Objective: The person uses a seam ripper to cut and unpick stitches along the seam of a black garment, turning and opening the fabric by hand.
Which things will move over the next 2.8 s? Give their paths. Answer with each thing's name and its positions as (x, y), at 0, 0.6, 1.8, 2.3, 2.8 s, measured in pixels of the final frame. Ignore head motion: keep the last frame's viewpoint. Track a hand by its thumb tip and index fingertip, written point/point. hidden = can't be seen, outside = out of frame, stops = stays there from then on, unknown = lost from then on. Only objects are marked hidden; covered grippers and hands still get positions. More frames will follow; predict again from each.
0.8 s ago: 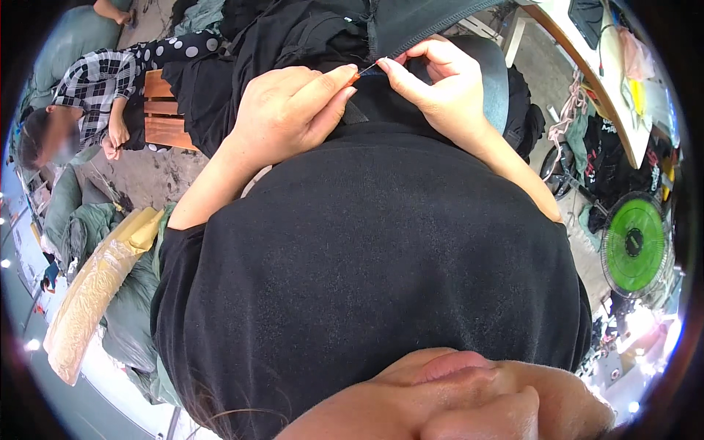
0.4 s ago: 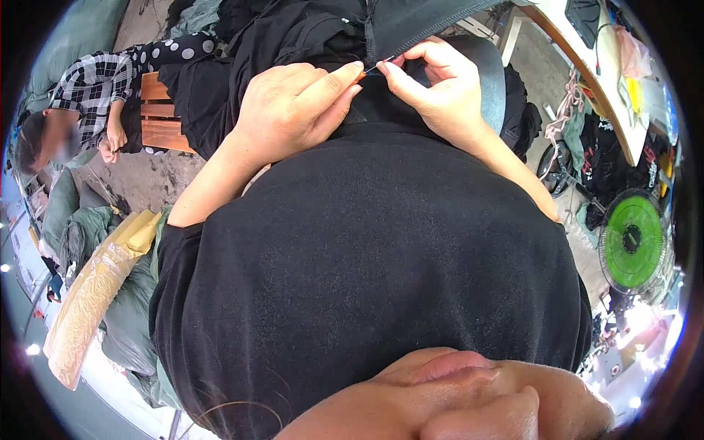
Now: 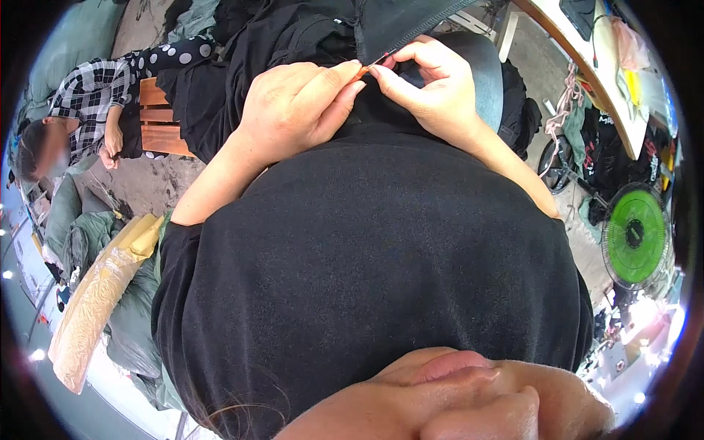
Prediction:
orange-handled seam ripper: (364, 69) (386, 54) (456, 3) outside hidden
black garment: (363, 31) (373, 24) (452, 20) (460, 22) (467, 27)
left hand: (353, 88)/(355, 68) (375, 72)/(379, 55) (448, 19)/(458, 3) (472, 5)/outside outside

